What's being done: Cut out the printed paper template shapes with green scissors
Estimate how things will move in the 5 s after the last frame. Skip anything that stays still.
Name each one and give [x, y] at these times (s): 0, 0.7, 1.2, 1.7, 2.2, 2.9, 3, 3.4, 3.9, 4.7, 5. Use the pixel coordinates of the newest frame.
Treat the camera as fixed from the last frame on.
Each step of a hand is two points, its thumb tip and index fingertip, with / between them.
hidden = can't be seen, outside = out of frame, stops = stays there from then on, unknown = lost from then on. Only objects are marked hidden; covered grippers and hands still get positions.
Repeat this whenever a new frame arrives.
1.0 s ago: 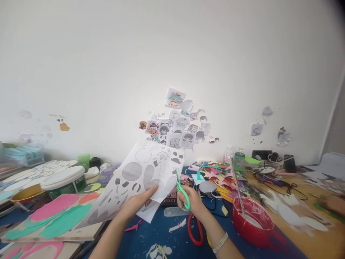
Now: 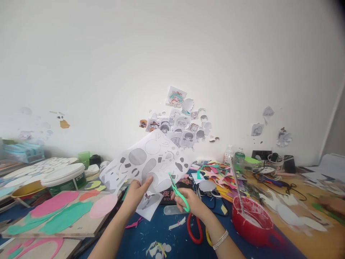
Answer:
green scissors: [178, 194] [177, 197] [176, 200] [175, 204] [175, 207] [174, 210] [173, 210] [173, 208] [172, 211] [172, 217] [172, 218]
printed paper template sheet: [146, 164] [145, 164] [145, 166] [146, 169] [146, 171] [149, 176] [150, 177] [150, 174] [150, 177] [154, 180] [155, 180]
left hand: [154, 176]/[145, 194] [151, 178]/[137, 189] [152, 178]/[138, 189] [153, 179]/[143, 187] [151, 182]/[134, 189] [155, 187]/[139, 192] [156, 188]/[141, 193] [156, 187]/[142, 192] [156, 188]/[147, 195] [156, 194]/[146, 197] [155, 196]/[148, 199]
right hand: [174, 197]/[171, 201] [173, 202]/[171, 205] [172, 206]/[172, 210] [174, 212]/[173, 215] [174, 217]/[173, 217] [172, 217]/[169, 223] [171, 218]/[168, 222] [172, 214]/[167, 219] [171, 218]/[168, 222] [172, 227]/[170, 229] [172, 229]/[171, 232]

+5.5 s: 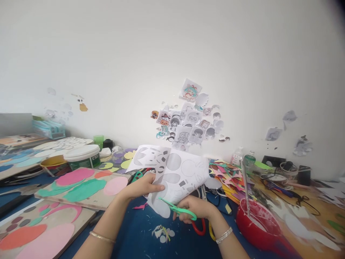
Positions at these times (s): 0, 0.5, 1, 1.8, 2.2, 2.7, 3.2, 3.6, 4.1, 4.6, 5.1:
green scissors: [178, 209] [177, 210] [177, 211] [178, 203] [178, 197] [179, 193] [182, 191] stops
printed paper template sheet: [168, 171] [170, 171] [171, 172] [176, 166] [177, 172] [184, 163] [192, 167] [193, 164] [195, 166] [196, 164] [198, 168]
left hand: [166, 186]/[154, 185] [167, 188]/[160, 190] [168, 189]/[162, 193] [167, 174]/[160, 184] [167, 174]/[158, 183] [167, 170]/[162, 179] [171, 173]/[168, 182] [171, 172]/[167, 182] [172, 173]/[168, 182] stops
right hand: [179, 220]/[176, 221] [179, 222]/[175, 222] [179, 223]/[174, 222] [178, 215]/[176, 214] [174, 203]/[172, 202] [176, 197]/[173, 200] [177, 195]/[178, 199] stops

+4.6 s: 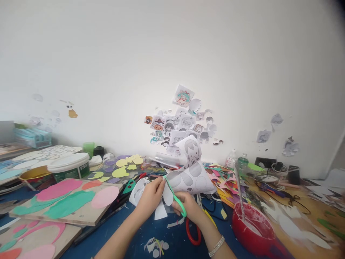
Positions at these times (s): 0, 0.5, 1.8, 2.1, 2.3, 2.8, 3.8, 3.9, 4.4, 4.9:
green scissors: [176, 199] [176, 200] [183, 194] [180, 197] [179, 198] [178, 199] [177, 198] [176, 198] [174, 197] [178, 198]
printed paper template sheet: [190, 170] [192, 173] [161, 164] [154, 167] [149, 168] [147, 174] [131, 188] [130, 187] [126, 185] [125, 187]
left hand: [165, 180]/[161, 191] [167, 182]/[162, 192] [175, 188]/[169, 203] [176, 190]/[170, 200] [176, 192]/[171, 199] [168, 179]/[162, 197] [168, 193]/[168, 192] [167, 188]/[168, 198] [169, 187]/[160, 208] [166, 183]/[160, 205]
right hand: [170, 204]/[174, 209] [169, 205]/[171, 208] [176, 196]/[173, 197] [174, 202]/[169, 199] [172, 203]/[169, 198] [171, 203]/[170, 201] [170, 202]/[168, 199] [169, 203]/[168, 197] [171, 200]/[172, 198] [169, 202]/[166, 200]

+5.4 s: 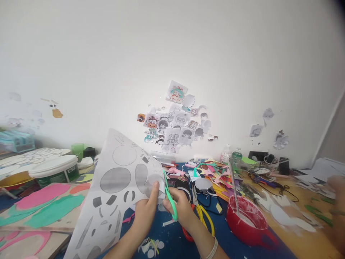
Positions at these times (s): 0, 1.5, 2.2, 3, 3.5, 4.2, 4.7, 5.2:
printed paper template sheet: [115, 190] [117, 187] [122, 182] [125, 177] [133, 171] [139, 167] [141, 166] [145, 167]
left hand: [159, 183]/[153, 205] [160, 183]/[151, 200] [161, 183]/[157, 189] [161, 182]/[154, 195] [160, 181]/[157, 180] [159, 184]/[157, 182] [159, 180]/[149, 194] [159, 180]/[160, 184]
right hand: [160, 203]/[159, 201] [165, 201]/[163, 200] [165, 203]/[166, 203] [165, 203]/[170, 206] [165, 205]/[165, 202] [164, 207]/[161, 203] [164, 209]/[160, 202] [169, 207]/[164, 207]

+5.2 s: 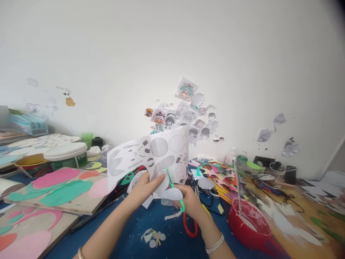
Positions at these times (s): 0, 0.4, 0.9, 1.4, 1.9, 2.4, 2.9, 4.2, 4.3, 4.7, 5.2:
printed paper template sheet: [152, 160] [153, 159] [157, 160] [160, 161] [161, 165] [159, 165] [159, 165] [164, 164] [167, 163] [174, 161] [172, 160]
right hand: [173, 202]/[168, 200] [173, 201]/[172, 203] [173, 201]/[174, 204] [174, 199]/[178, 210] [175, 200]/[175, 208] [172, 199]/[166, 192] [171, 199]/[164, 189] [172, 200]/[167, 191] [172, 197]/[168, 189] [172, 198]/[170, 193] [172, 197]/[168, 193]

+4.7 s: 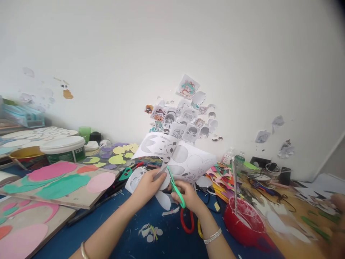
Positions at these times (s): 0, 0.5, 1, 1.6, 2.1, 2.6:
printed paper template sheet: [174, 158] [172, 158] [174, 158] [175, 161] [176, 163] [177, 166]

